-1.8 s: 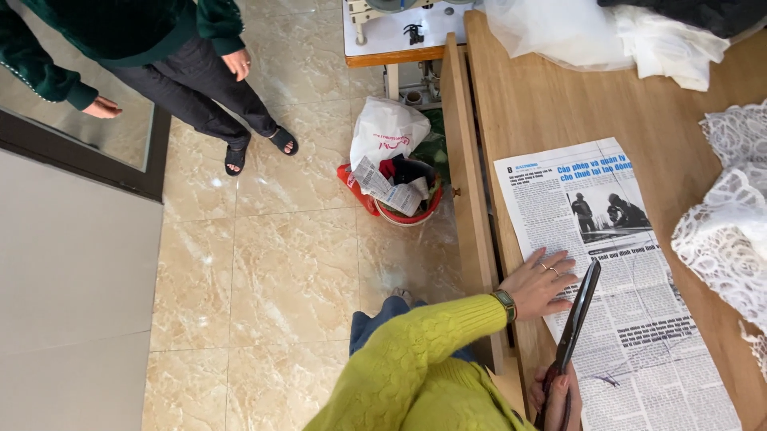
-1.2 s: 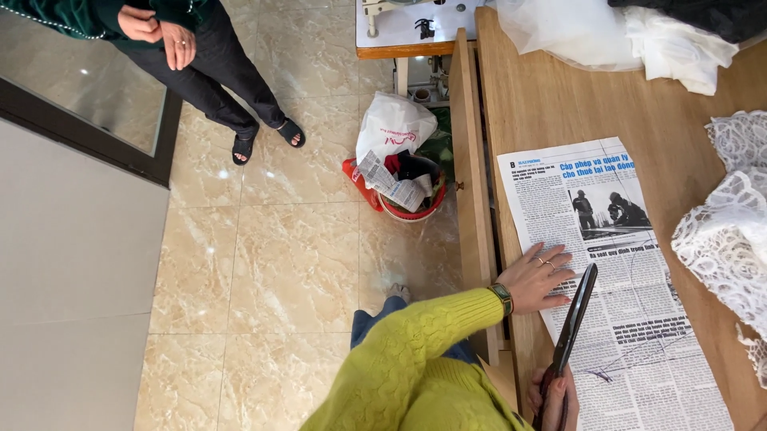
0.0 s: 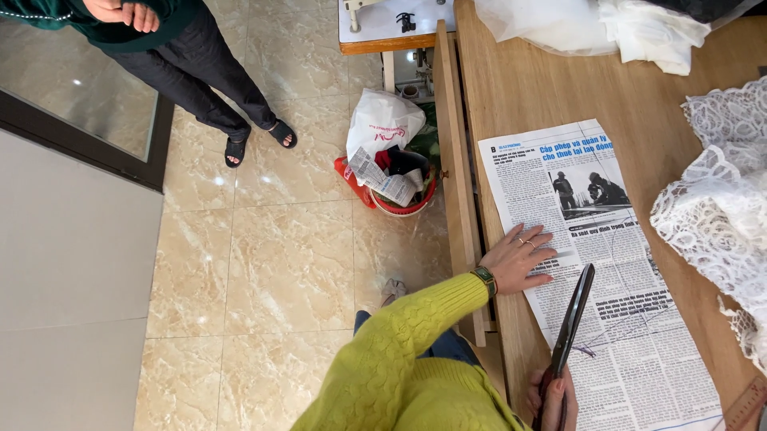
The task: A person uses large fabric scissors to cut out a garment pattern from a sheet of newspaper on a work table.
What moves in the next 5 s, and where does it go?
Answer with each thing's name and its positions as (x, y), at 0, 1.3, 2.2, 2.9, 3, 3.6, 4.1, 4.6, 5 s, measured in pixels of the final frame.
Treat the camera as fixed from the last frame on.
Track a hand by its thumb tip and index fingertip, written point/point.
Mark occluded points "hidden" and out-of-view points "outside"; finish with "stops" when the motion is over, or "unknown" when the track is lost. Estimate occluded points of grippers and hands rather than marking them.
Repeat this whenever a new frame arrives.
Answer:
large fabric scissors: (562, 350) (578, 361) (589, 371) outside outside outside (638, 422) (686, 392) (678, 382)
newspaper sheet with blue headline: (593, 278) (593, 278) (593, 278) (593, 278) (593, 278) (562, 272) stops
left hand: (551, 279)/(556, 253) (553, 279)/(556, 252) (552, 277)/(556, 251) (586, 363)/(600, 314) (582, 359)/(597, 318) (584, 351)/(565, 305) (595, 329)/(580, 302) (587, 336)/(576, 319) (589, 336)/(579, 319)
right hand: (558, 381)/(552, 350) (574, 395)/(553, 378) (587, 402)/(563, 389) outside/(607, 421) outside/(608, 424) outside outside/(618, 429) (720, 413)/(668, 427) (704, 400)/(663, 414)

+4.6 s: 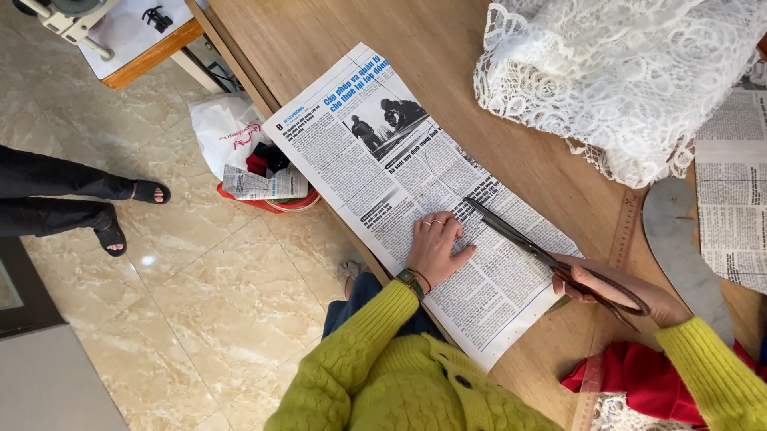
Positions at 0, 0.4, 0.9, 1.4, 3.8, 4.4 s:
large fabric scissors: (550, 261) (541, 255) (547, 259) (543, 248) (540, 249) (548, 262)
right hand: (574, 268)/(553, 295) (560, 264)/(544, 288) (577, 268)/(542, 272) (579, 257)/(544, 265) (566, 268)/(544, 290) (569, 275)/(537, 278)

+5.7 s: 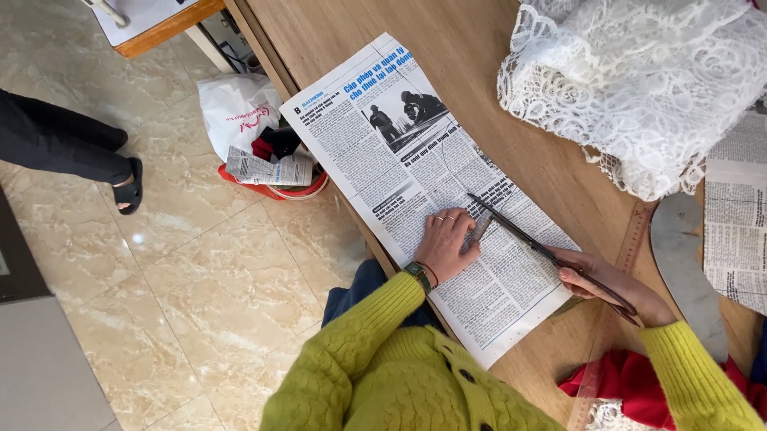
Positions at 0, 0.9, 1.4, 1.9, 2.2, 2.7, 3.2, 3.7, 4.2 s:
large fabric scissors: (550, 256) (533, 249) (523, 250) (515, 248) (512, 249) (505, 244) (498, 239) (511, 257) (508, 245)
left hand: (474, 243)/(470, 232) (469, 240)/(465, 227) (461, 231)/(458, 226) (438, 220)/(431, 215) (427, 211)/(421, 208) (421, 208)/(423, 198) (418, 203)/(423, 193) (433, 228)/(440, 216) (417, 227)/(429, 214)
right hand: (558, 274)/(531, 247) (538, 259)/(512, 257) (526, 259)/(512, 268) (521, 249)/(504, 263) (517, 253)/(501, 258) (509, 249)/(494, 241) (502, 245)/(487, 241) (514, 267)/(513, 284) (513, 252)/(500, 237)

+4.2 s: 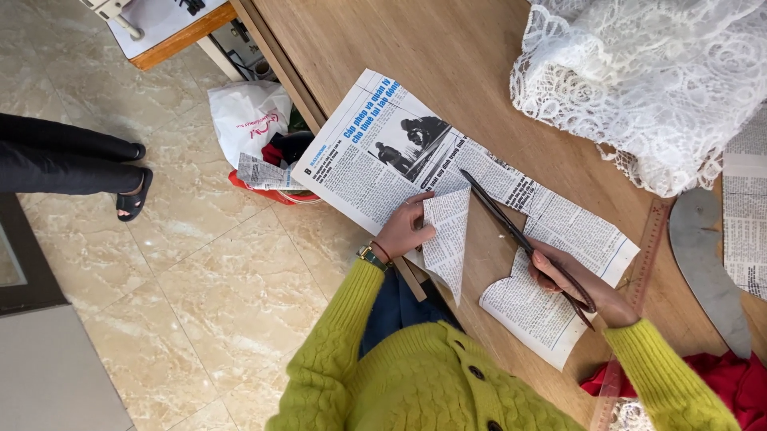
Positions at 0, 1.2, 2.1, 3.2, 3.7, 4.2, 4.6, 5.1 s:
large fabric scissors: (526, 245) (523, 247) (505, 246) (511, 244) (499, 247) (487, 243) (481, 239) (472, 230)
newspaper sheet with blue headline: (443, 194) (440, 192) (436, 191) (431, 180) (434, 180) (431, 180) (427, 174) (418, 160)
left hand: (434, 229)/(445, 216) (415, 212)/(426, 198) (410, 207)/(420, 192) (412, 207)/(419, 197) (407, 202)/(417, 193) (405, 201)/(416, 189) (396, 180)/(405, 177) (378, 160)/(371, 159)
right hand: (532, 253)/(518, 237) (528, 253)/(514, 240) (511, 252)/(494, 251) (510, 253)/(501, 243) (502, 253)/(487, 259) (488, 248)/(484, 238) (481, 243)/(474, 234) (473, 232)/(468, 222)

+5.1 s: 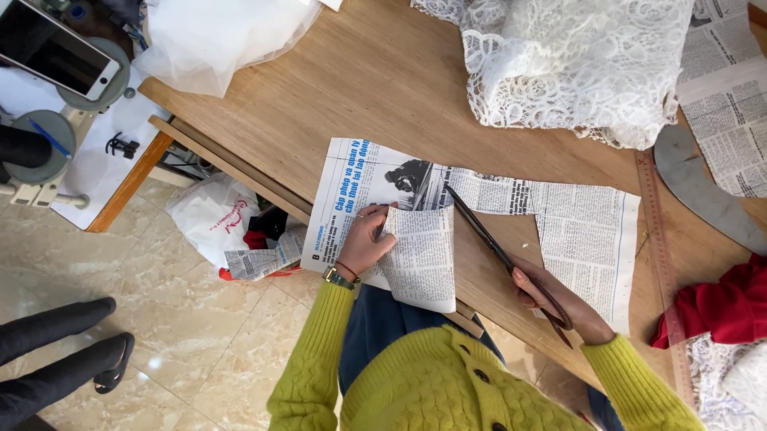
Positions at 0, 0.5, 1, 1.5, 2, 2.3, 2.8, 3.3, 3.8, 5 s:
large fabric scissors: (508, 263) (500, 262) (499, 267) (485, 263) (485, 265) (480, 260) (476, 258) (464, 254) (463, 255) (447, 244)
newspaper sheet with blue headline: (429, 220) (424, 219) (422, 218) (417, 218) (413, 218) (411, 218) (407, 216) (404, 216) (401, 217) (392, 213)
left hand: (393, 236)/(385, 238) (383, 232)/(388, 220) (378, 229)/(385, 215) (374, 228)/(383, 213) (365, 221)/(374, 211) (365, 221)/(375, 210) (361, 218)/(368, 209) (359, 217)/(366, 209) stops
right hand: (513, 268)/(497, 254) (501, 269)/(488, 248) (500, 273)/(492, 255) (487, 271)/(474, 254) (482, 273)/(479, 251) (481, 270)/(474, 250) (474, 266)/(472, 245) (462, 259)/(459, 239) (459, 258)/(456, 237) (447, 245)/(442, 230)

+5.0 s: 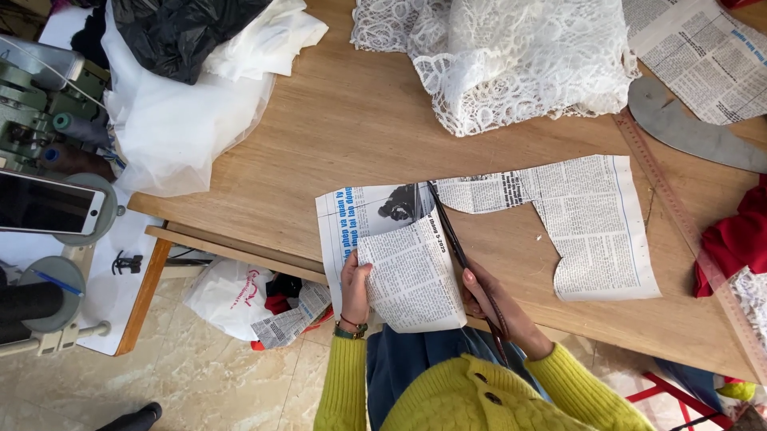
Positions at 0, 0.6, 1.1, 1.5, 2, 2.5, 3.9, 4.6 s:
large fabric scissors: (465, 266) (484, 259) (596, 262) (584, 275) (565, 253) (560, 251) (523, 236) (501, 231)
newspaper sheet with blue headline: (401, 249) (396, 255) (405, 243) (417, 251) (426, 259) stops
L-shaped newspaper offcut: hidden (597, 223) (657, 216) (660, 206) stops
left hand: (366, 261)/(371, 255) (370, 248)/(394, 237) (412, 261)/(442, 241) (458, 272)/(452, 240) (466, 260)/(452, 236) (464, 258)/(450, 235) stops
right hand: (466, 268)/(456, 253) (491, 258)/(474, 270) (618, 271)/(586, 288) (622, 268)/(590, 315) (577, 255)/(552, 256) (562, 258)/(533, 235) (523, 243)/(506, 222) (491, 235)/(473, 214)

